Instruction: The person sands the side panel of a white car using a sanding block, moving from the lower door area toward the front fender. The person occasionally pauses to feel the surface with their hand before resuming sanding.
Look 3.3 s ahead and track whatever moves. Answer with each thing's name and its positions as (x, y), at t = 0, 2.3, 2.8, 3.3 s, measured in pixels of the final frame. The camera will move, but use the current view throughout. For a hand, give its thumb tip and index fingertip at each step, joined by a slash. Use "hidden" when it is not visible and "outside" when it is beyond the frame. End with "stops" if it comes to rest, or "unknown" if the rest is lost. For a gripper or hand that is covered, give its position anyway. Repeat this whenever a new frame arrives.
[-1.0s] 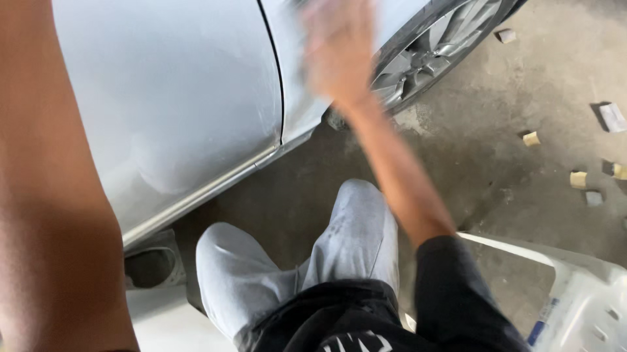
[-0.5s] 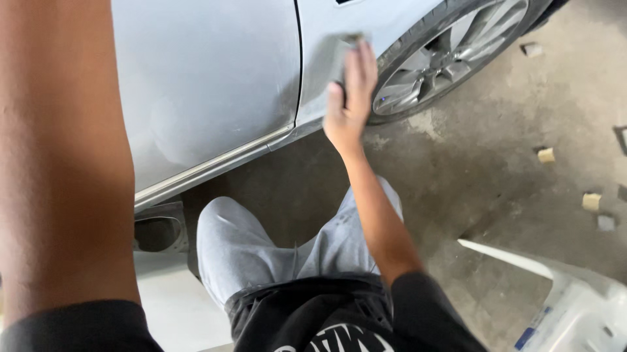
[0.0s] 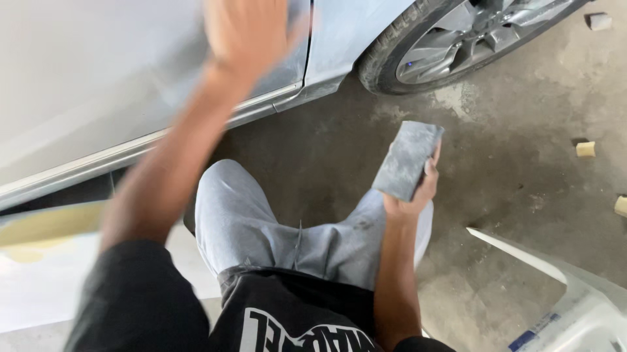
gray sanding block: (407, 160) (412, 156) (409, 168) (393, 144)
right hand: (433, 163)/(435, 131) (438, 156)/(418, 130) (431, 171)/(411, 146) (411, 131)/(429, 100)

